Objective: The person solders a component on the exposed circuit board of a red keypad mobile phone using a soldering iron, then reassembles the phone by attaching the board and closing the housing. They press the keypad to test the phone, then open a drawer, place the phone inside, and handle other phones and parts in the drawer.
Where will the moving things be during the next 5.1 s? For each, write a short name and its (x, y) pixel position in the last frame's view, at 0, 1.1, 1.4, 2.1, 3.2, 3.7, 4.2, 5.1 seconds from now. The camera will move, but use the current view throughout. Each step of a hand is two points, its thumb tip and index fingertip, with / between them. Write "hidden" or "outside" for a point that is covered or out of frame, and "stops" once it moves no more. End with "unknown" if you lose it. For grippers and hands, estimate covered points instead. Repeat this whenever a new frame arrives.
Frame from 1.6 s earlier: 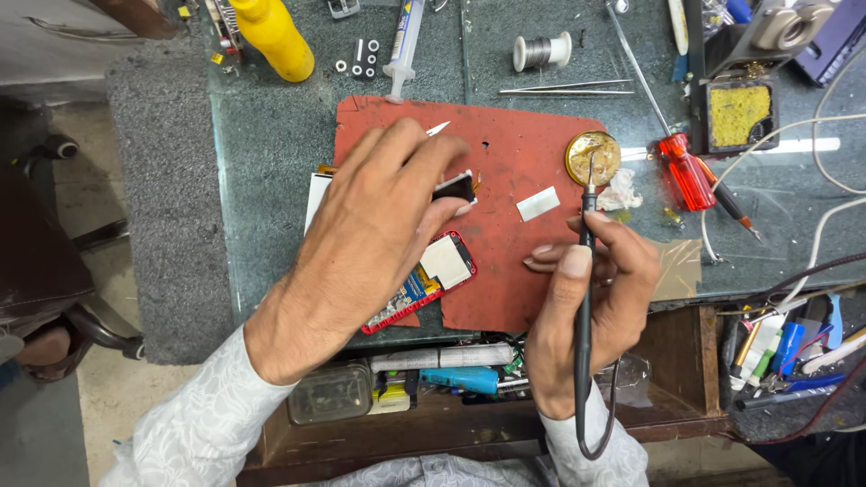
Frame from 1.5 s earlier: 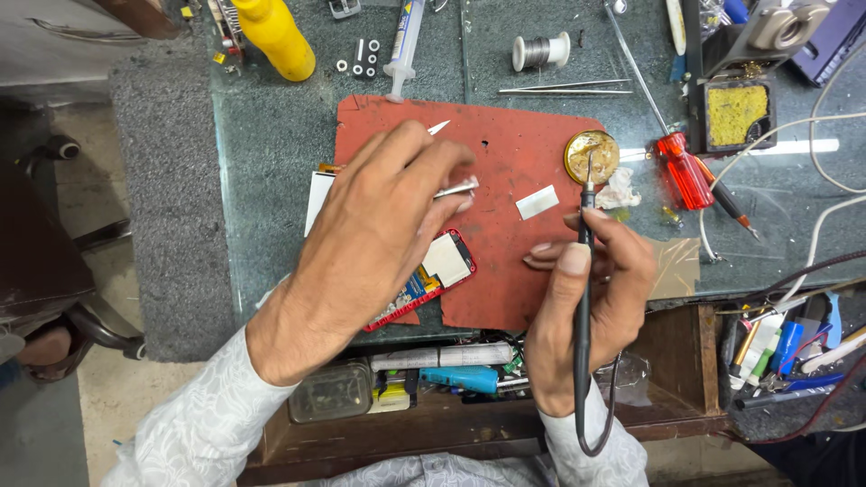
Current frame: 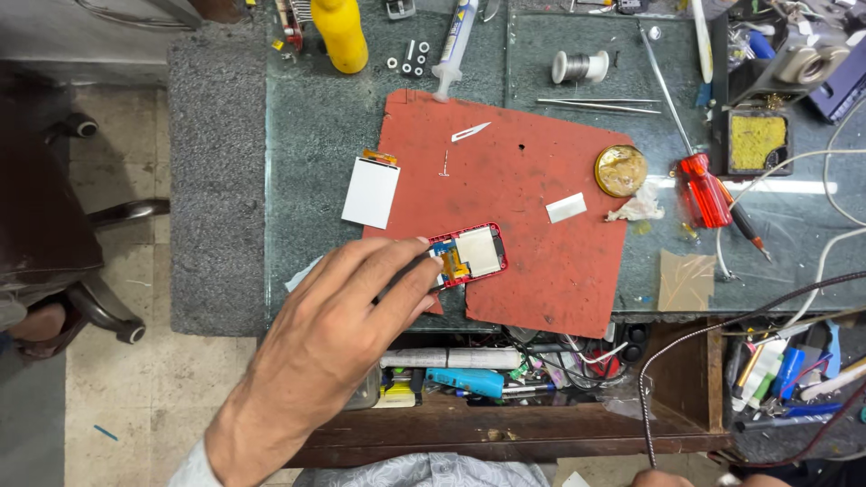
black soldering iron: hidden (539, 289) (539, 288) (537, 291) (554, 308) (560, 317) (526, 354) (525, 355)
left hand: (426, 315)/(430, 266) (415, 320)/(433, 287) stops
right hand: outside (488, 284)/(502, 273) (490, 286)/(505, 275) (488, 289)/(502, 277) (517, 283)/(525, 239) (523, 290)/(530, 248) (493, 324)/(497, 296) (490, 318)/(492, 288)

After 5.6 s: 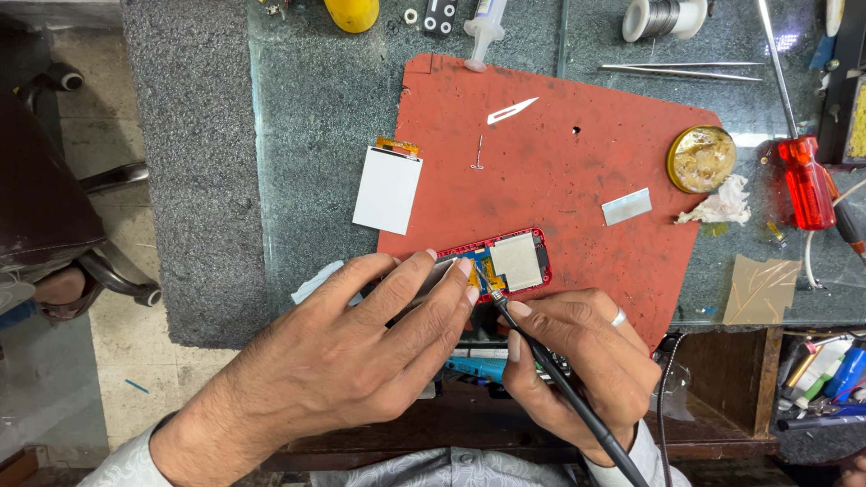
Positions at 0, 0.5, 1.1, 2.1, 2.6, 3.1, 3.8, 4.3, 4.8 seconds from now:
black soldering iron: (560, 379) (557, 380) (560, 386) (569, 391) (605, 376) stops
right hand: (517, 325)/(523, 299) (514, 328)/(523, 305) (519, 342)/(525, 315) (531, 351)/(531, 329) (556, 334)/(570, 312) (546, 339)/(549, 313) (541, 337)/(544, 313) stops

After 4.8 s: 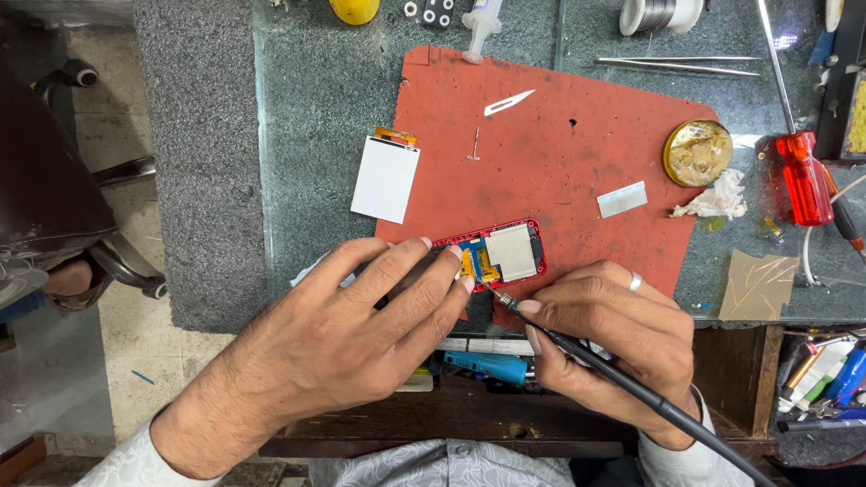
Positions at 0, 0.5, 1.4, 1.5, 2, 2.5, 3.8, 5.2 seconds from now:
black soldering iron: (597, 361) (595, 364) (596, 359) (595, 360) (596, 358) (596, 355) (587, 346) (594, 356)
left hand: (429, 327)/(452, 285) (428, 326)/(451, 283) (429, 326)/(452, 283) (431, 325)/(452, 282) (427, 326)/(451, 282) (428, 325)/(454, 281) (429, 325)/(452, 282) (410, 327)/(405, 252)
right hand: (530, 332)/(535, 309) (530, 334)/(531, 309) (532, 330)/(531, 304) (530, 329)/(529, 302) (532, 323)/(532, 297) (529, 322)/(531, 293) (527, 310)/(526, 277) (532, 325)/(536, 299)

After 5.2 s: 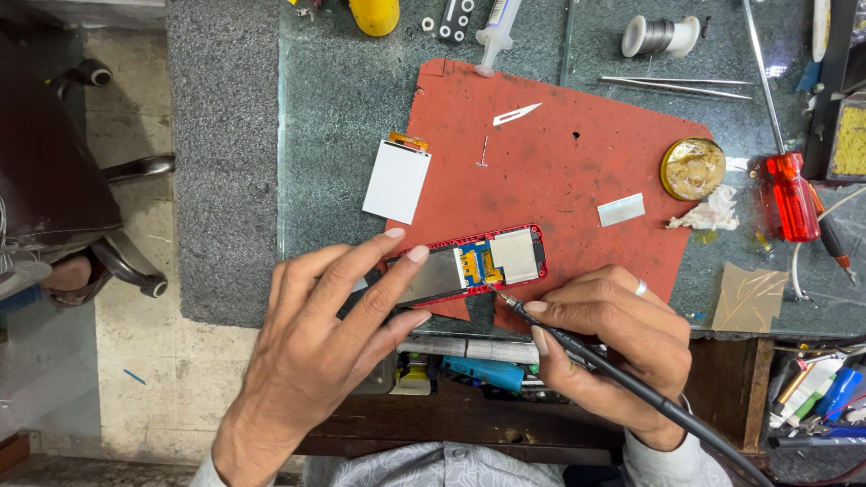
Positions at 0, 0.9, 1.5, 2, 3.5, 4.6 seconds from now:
black soldering iron: (595, 361) (594, 361) (596, 362) (595, 361) (761, 349) outside
small LCD screen with orange ribbon: (428, 276) (435, 279) (450, 282) (453, 283) (504, 259) (505, 244)
left hand: (418, 324)/(418, 251) (438, 331)/(406, 242) (463, 318)/(446, 232) (464, 319)/(455, 236) (488, 306)/(492, 237) (479, 298)/(491, 231)
right hand: (536, 329)/(541, 303) (531, 327)/(531, 303) (530, 324)/(532, 300) (530, 325)/(530, 300) (750, 306)/(754, 292) outside

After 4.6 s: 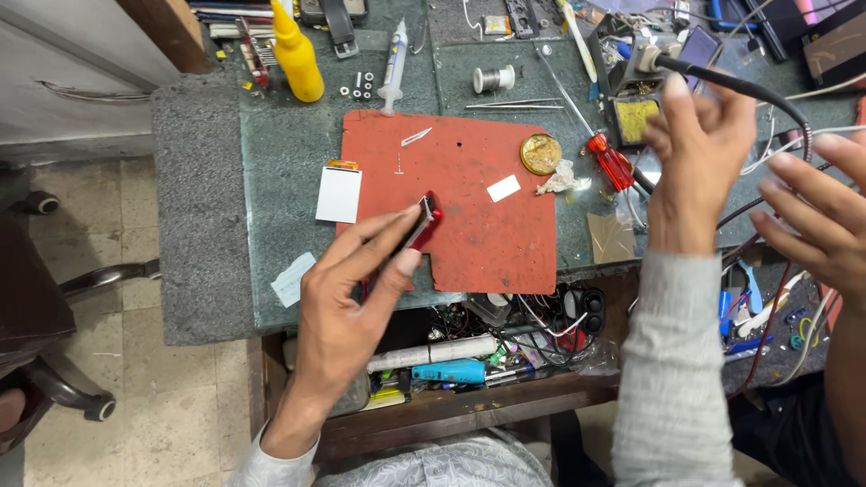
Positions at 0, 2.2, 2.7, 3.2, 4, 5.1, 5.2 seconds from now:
red keypad phone: (410, 237) (397, 311) (413, 285) (436, 302) (439, 286) (437, 277) (435, 279)
black phone battery: hidden hidden (456, 295) (443, 314) (434, 306) stops
left hand: (412, 260)/(411, 213) (364, 287)/(416, 263) (378, 263)/(434, 244) (400, 280)/(453, 267) (401, 265)/(458, 243) (396, 261)/(450, 232) (399, 262)/(453, 234)

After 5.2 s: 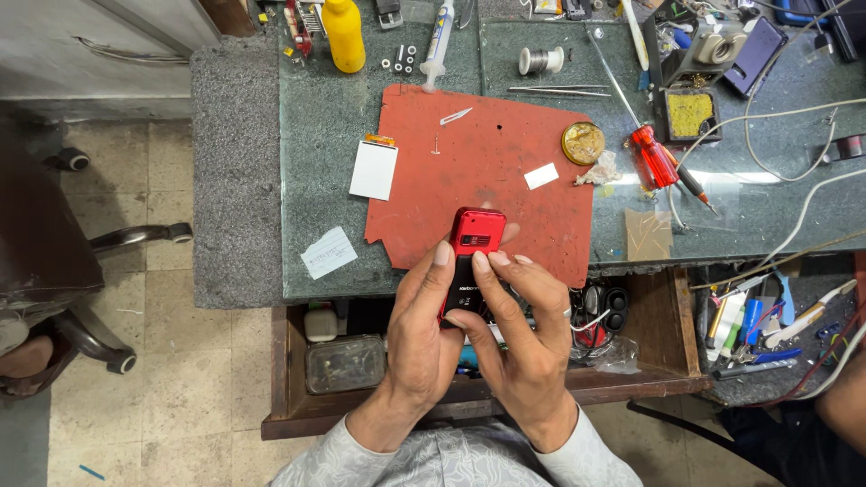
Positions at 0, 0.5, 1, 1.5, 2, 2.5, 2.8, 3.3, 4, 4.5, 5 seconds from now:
red keypad phone: (470, 265) (492, 294) (498, 300) (502, 297) (482, 250) (495, 232) (491, 229) (491, 207) (491, 209) (486, 211) (482, 214)
small LCD screen with orange ribbon: hidden hidden hidden hidden (477, 225) (500, 209) (494, 207) (494, 188) (495, 190) (489, 191) (485, 195)
black phone battery: (463, 287) (488, 319) (491, 333) (500, 339) hidden hidden hidden hidden hidden hidden hidden
left hand: (437, 245)/(491, 221) (476, 276)/(506, 229) (479, 304)/(505, 241) (496, 306)/(506, 237) (444, 252)/(462, 180) (481, 258)/(462, 192) (483, 252)/(473, 198) (482, 232)/(474, 176) (479, 230)/(476, 171) (481, 219)/(474, 185) (477, 217)/(476, 195)
right hand: (454, 312)/(483, 264) (520, 297)/(540, 239) (519, 312)/(522, 274) (521, 309)/(530, 274) (474, 305)/(505, 244) (499, 279)/(502, 227) (497, 270)/(499, 220) (499, 244)/(499, 201) (497, 244)/(496, 205) stops

